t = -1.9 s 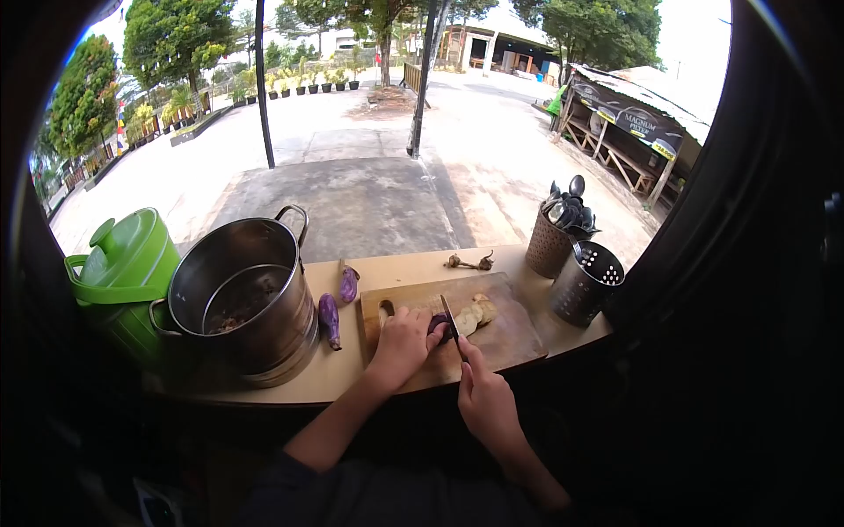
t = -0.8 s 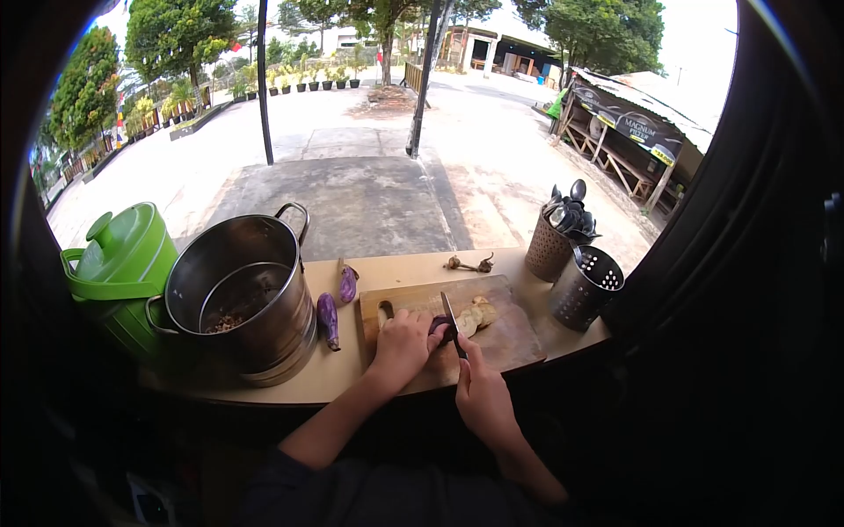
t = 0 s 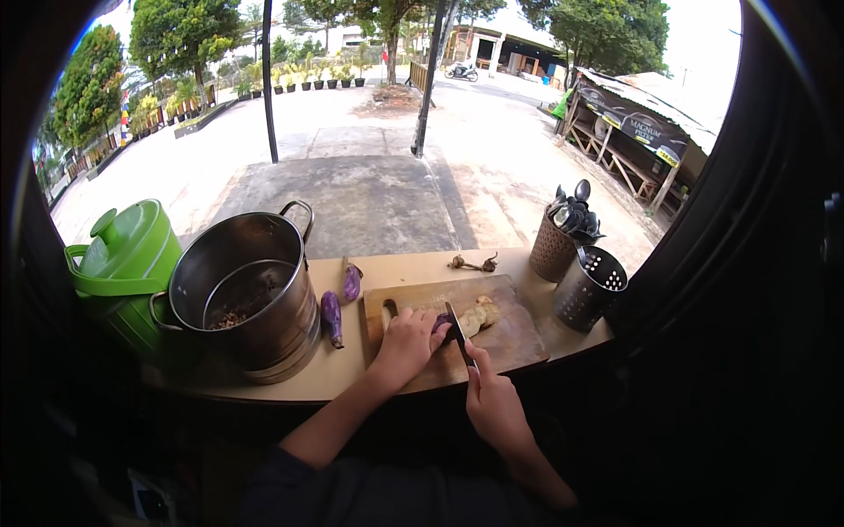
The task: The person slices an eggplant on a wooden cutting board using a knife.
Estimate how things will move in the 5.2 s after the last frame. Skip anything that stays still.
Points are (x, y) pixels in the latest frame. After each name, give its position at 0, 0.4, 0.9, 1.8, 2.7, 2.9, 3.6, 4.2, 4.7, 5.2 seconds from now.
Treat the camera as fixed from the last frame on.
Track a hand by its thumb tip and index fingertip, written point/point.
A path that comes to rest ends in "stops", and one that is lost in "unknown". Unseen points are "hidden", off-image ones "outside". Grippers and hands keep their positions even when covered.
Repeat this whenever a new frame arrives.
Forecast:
black-handled kitchen knife: (459, 335) (455, 329) (455, 333) (455, 346) (459, 351) (466, 347) (464, 344) (461, 345) (449, 316) (444, 298)
right hand: (471, 372)/(470, 348) (465, 365)/(464, 342) (463, 363)/(461, 341) (466, 371)/(465, 353) (476, 373)/(472, 357) (480, 366)/(477, 347) (478, 380)/(484, 351) (472, 387)/(475, 357) (458, 365)/(460, 339) (451, 344)/(455, 321)

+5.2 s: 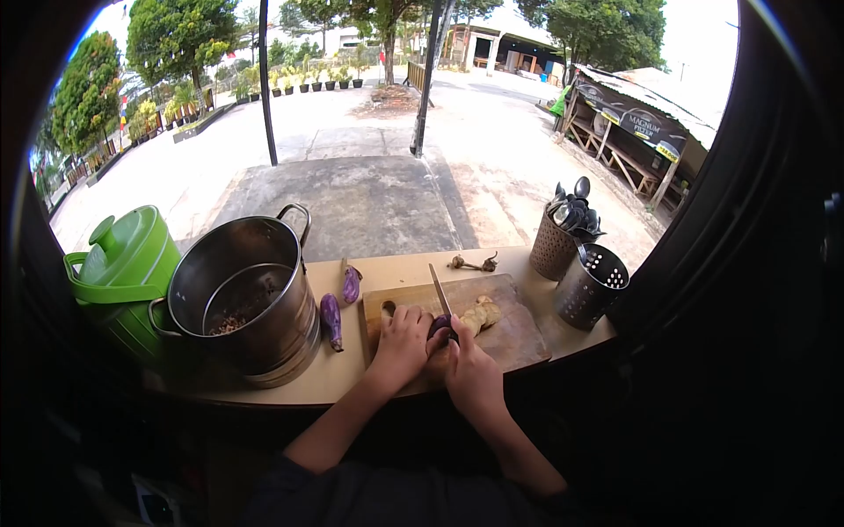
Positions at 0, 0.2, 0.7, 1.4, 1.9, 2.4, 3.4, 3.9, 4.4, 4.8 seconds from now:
black-handled kitchen knife: (443, 299) (444, 302) (443, 302) (446, 315) (447, 322) (450, 329) (452, 352) (454, 357) (457, 356) (462, 350)
right hand: (451, 346)/(455, 322) (454, 351)/(459, 329) (452, 350)/(458, 326) (454, 359)/(459, 335) (456, 366)/(459, 344) (459, 366)/(464, 345) (458, 375)/(463, 357) (463, 386)/(468, 368) (469, 384)/(475, 368) (475, 380)/(479, 361)

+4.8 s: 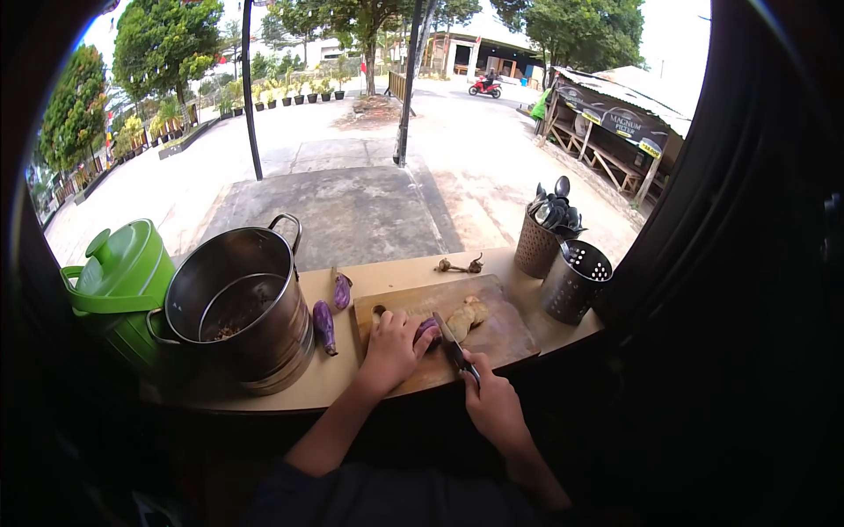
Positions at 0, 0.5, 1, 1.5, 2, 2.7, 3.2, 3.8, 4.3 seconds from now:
black-handled kitchen knife: (452, 348) (454, 345) (446, 342) (433, 312) (430, 304) (446, 344) (440, 335) stops
right hand: (467, 376)/(470, 357) (464, 386)/(469, 353) (459, 388)/(460, 358) (442, 359)/(445, 334) (438, 343)/(443, 316) (457, 390)/(461, 361) (447, 375)/(452, 352) (445, 367)/(449, 348) (444, 367)/(448, 351)

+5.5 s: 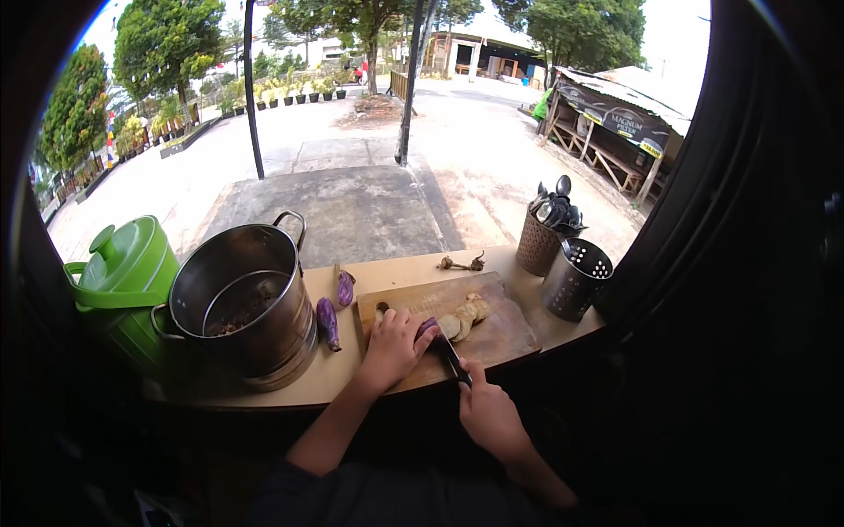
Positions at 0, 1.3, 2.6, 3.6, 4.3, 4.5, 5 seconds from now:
black-handled kitchen knife: (450, 356) (458, 351) (437, 318) (440, 320) (439, 321) (446, 336) (448, 339)
right hand: (462, 386)/(467, 368) (472, 391)/(473, 360) (450, 358)/(450, 332) (452, 359)/(454, 331) (449, 363)/(453, 339) (457, 377)/(459, 349) (455, 383)/(460, 353)

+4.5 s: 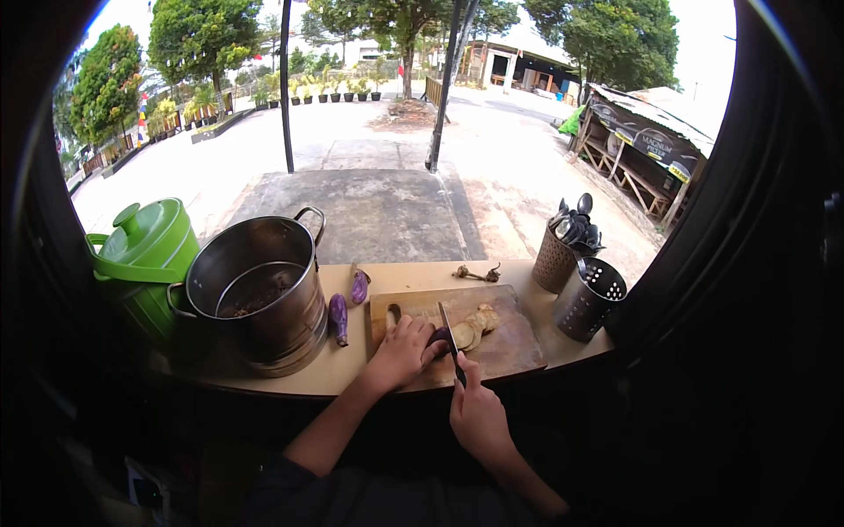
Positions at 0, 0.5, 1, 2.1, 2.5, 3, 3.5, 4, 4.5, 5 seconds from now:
black-handled kitchen knife: (451, 343) (453, 346) (451, 348) (451, 352) (448, 349) (444, 346) (442, 345) (459, 354) (469, 352) (479, 346)
left hand: (443, 345)/(430, 331) (442, 344)/(429, 334) (441, 346)/(431, 331) (441, 345)/(431, 329) (442, 345)/(430, 330) (443, 345)/(430, 334) (444, 348)/(430, 336) (445, 348)/(430, 331) (449, 352)/(446, 318) (450, 355)/(419, 342)
right hand: (457, 384)/(463, 357) (455, 390)/(463, 361) (456, 394)/(462, 367) (457, 391)/(462, 370) (453, 388)/(458, 371) (450, 378)/(454, 362) (450, 375)/(455, 357) (470, 381)/(472, 363) (475, 379)/(484, 361) (480, 373)/(489, 373)

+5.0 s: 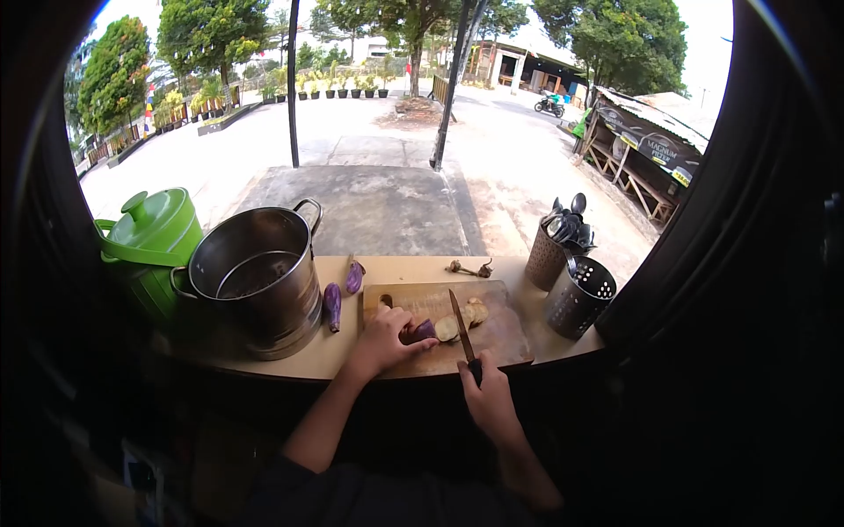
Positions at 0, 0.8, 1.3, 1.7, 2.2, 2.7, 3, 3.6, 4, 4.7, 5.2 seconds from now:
black-handled kitchen knife: (464, 336) (431, 319) (426, 307) (425, 306) (426, 305) (425, 307) (433, 327) (432, 328) (433, 333) (434, 345) (435, 350)
right hand: (464, 362)/(474, 363) (435, 349)/(448, 355) (430, 336)/(443, 342) (429, 334)/(442, 340) (429, 332)/(443, 341) (429, 332)/(443, 340) (434, 354)/(449, 363) (434, 355)/(448, 362) (436, 360)/(450, 368) (437, 364)/(451, 372) (436, 366)/(450, 375)

